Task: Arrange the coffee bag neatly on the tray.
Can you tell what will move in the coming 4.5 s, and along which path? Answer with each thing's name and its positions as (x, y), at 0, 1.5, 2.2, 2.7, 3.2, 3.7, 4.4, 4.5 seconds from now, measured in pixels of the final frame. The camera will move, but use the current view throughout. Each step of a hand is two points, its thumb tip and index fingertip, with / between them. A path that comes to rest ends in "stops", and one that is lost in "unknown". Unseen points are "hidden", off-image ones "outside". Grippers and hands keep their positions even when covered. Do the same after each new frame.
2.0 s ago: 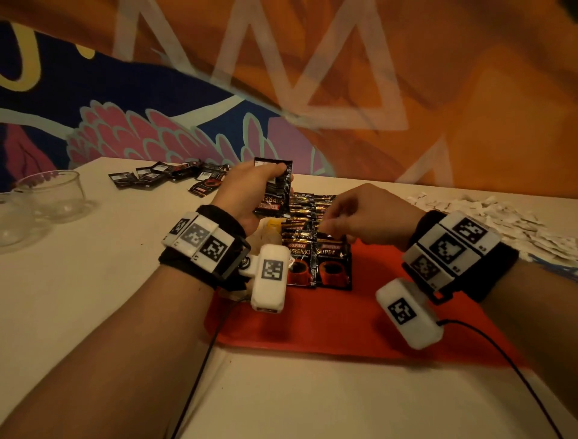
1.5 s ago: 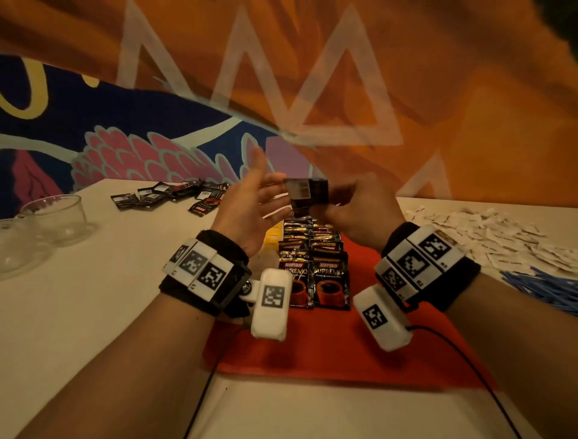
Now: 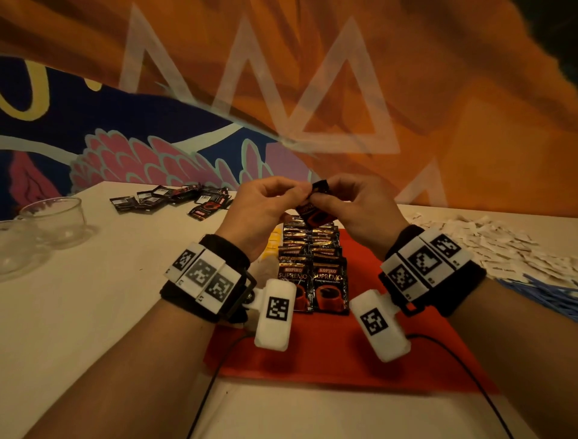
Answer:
black Kopiko coffee sachet: (315, 205) (295, 296) (292, 303) stops
bunch of black coffee sachets: (210, 203) hidden hidden (224, 203) (248, 205) (226, 220) (198, 245) (186, 262)
left hand: (303, 188)/(306, 190) (254, 176)/(255, 178) (244, 174)/(246, 176) (237, 196)/(228, 193) (253, 204)/(242, 197) (231, 221)/(243, 195) (192, 255)/(201, 246) (175, 274)/(187, 257)
right hand: (313, 197)/(311, 195) (302, 300)/(312, 296) (298, 275)/(313, 267) (273, 233)/(280, 235) (271, 215)/(280, 223) (258, 222)/(268, 231) (226, 236)/(241, 241) (207, 246)/(221, 245)

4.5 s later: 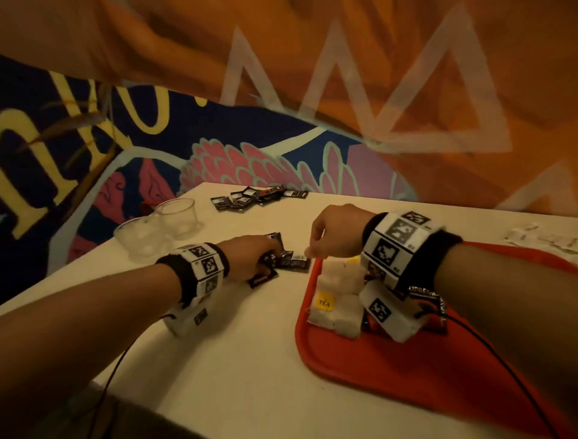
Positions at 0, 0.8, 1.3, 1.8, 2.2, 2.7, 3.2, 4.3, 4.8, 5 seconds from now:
bunch of black coffee sachets: (275, 260) (247, 290) (252, 290) (257, 246) (324, 215) (400, 200) (397, 242) (409, 241) stops
left hand: (268, 270)/(277, 256) (232, 305)/(248, 270) (233, 295)/(250, 272) (232, 252)/(245, 234) (311, 223)/(322, 202) (414, 180)/(434, 180) (422, 239)/(433, 217) (414, 203)/(439, 213) (415, 204)/(438, 206) (406, 202)/(436, 206)
right hand: (302, 249)/(313, 249) (265, 303)/(269, 285) (266, 309)/(269, 278) (283, 235)/(282, 216) (339, 171)/(331, 199) (397, 200)/(404, 166) (386, 291)/(368, 212) (391, 293)/(411, 229) (394, 291)/(412, 223) (393, 299)/(406, 223)

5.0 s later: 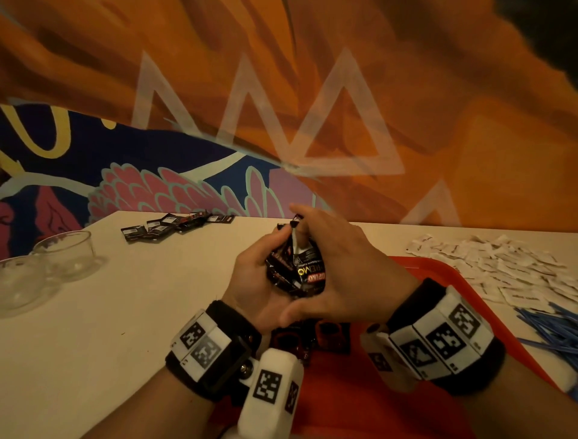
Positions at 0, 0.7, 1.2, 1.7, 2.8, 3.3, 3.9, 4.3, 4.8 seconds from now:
bunch of black coffee sachets: (296, 261) (303, 258) (310, 257) (305, 255) (274, 242) (272, 233) (266, 232) (257, 230) (245, 233)
black Kopiko coffee sachet: hidden hidden hidden hidden (310, 223) (315, 248) (312, 254) (300, 261) (339, 334)
left hand: (291, 224)/(322, 226) (275, 215)/(328, 230) (306, 229)/(329, 230) (288, 220)/(332, 228) (293, 224)/(303, 226) (299, 244)/(302, 226) (296, 231)/(297, 226) (281, 222)/(283, 223) (265, 224)/(266, 227)
right hand: (279, 326)/(294, 245) (286, 307)/(306, 246) (287, 310)/(300, 243) (288, 302)/(304, 244) (318, 239)/(318, 230) (319, 232)/(320, 217) (313, 240)/(314, 244) (312, 263)/(318, 263) (351, 334)/(361, 332)

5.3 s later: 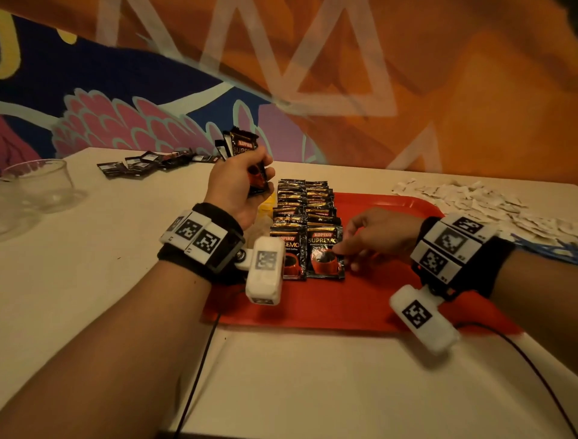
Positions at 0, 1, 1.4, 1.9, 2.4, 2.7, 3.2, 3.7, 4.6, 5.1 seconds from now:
bunch of black coffee sachets: (244, 158) (265, 161) (255, 149) (257, 150) (266, 148) (256, 141) (268, 143) (250, 149) (220, 165) (222, 162)
black Kopiko coffee sachet: hidden (295, 164) (287, 168) (288, 170) (299, 166) (297, 162) (295, 171) (299, 195) (284, 264) (285, 266)
left hand: (265, 150)/(267, 152) (296, 163)/(299, 155) (281, 147)/(280, 144) (283, 146)/(283, 149) (285, 150)/(281, 142) (278, 117)/(274, 127) (292, 146)/(290, 126) (272, 134)/(271, 145) (226, 139)/(238, 150) (227, 131)/(242, 147)
right hand: (333, 250)/(342, 247) (294, 179)/(304, 171) (296, 182)/(297, 173) (296, 180)/(297, 173) (312, 170)/(312, 165) (316, 168)/(314, 161) (308, 171)/(302, 164) (300, 195)/(309, 179) (280, 245)/(288, 231) (280, 244)/(289, 226)

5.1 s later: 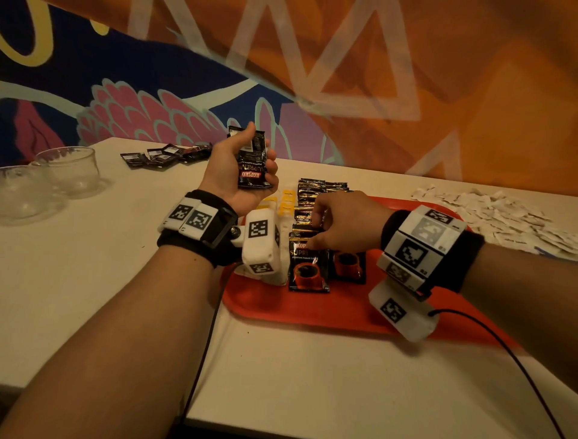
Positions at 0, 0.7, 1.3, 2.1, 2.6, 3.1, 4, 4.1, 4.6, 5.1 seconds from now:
bunch of black coffee sachets: (250, 158) (276, 161) (285, 167) (298, 152) (286, 154) (297, 157) (303, 224) (304, 224) (307, 213) (307, 208)
black Kopiko coffee sachet: hidden (297, 158) (334, 140) (346, 171) (328, 174) (329, 187) (360, 269) (359, 270) (352, 272) (351, 274)
left hand: (258, 127)/(270, 144) (299, 151)/(306, 154) (309, 131)/(318, 152) (330, 151)/(326, 151) (313, 148)/(312, 140) (322, 152)/(322, 148) (314, 265)/(291, 236) (313, 267)/(297, 234) (314, 248)/(301, 222) (319, 235)/(302, 219)
right hand: (303, 243)/(312, 226) (317, 166)/(327, 167) (341, 144)/(338, 133) (346, 136)/(338, 156) (326, 175)/(328, 171) (323, 192)/(334, 187) (355, 250)/(365, 233) (355, 253)/(364, 230) (347, 253)/(359, 223) (349, 252)/(362, 223)

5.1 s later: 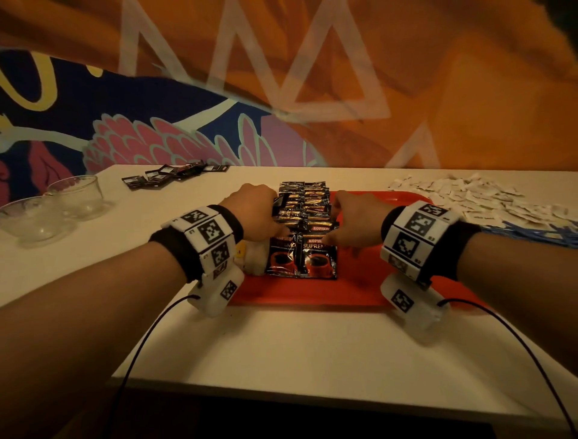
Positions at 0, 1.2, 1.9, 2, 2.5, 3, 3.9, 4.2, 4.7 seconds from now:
bunch of black coffee sachets: (279, 206) (247, 147) (256, 153) (256, 157) hidden hidden hidden hidden hidden
black Kopiko coffee sachet: hidden (293, 156) (290, 180) (290, 189) (282, 259) stops
black Kopiko coffee sachet: hidden hidden hidden hidden (214, 183) (213, 188) (284, 166) (288, 184) (298, 179)
left hand: (292, 229)/(276, 216) (277, 143)/(274, 138) (284, 151)/(276, 148) (281, 155)/(275, 153) (235, 169)/(236, 171) (235, 178)/(235, 178) (236, 125)/(272, 147) (278, 162)/(285, 168) (288, 155)/(288, 147)
right hand: (319, 241)/(331, 215) (290, 166)/(304, 152) (292, 181)/(299, 186) (290, 188)/(299, 194) (291, 259)/(298, 258) (284, 264)/(299, 254) (289, 179)/(289, 170) (314, 180)/(299, 169) (303, 188)/(302, 177)

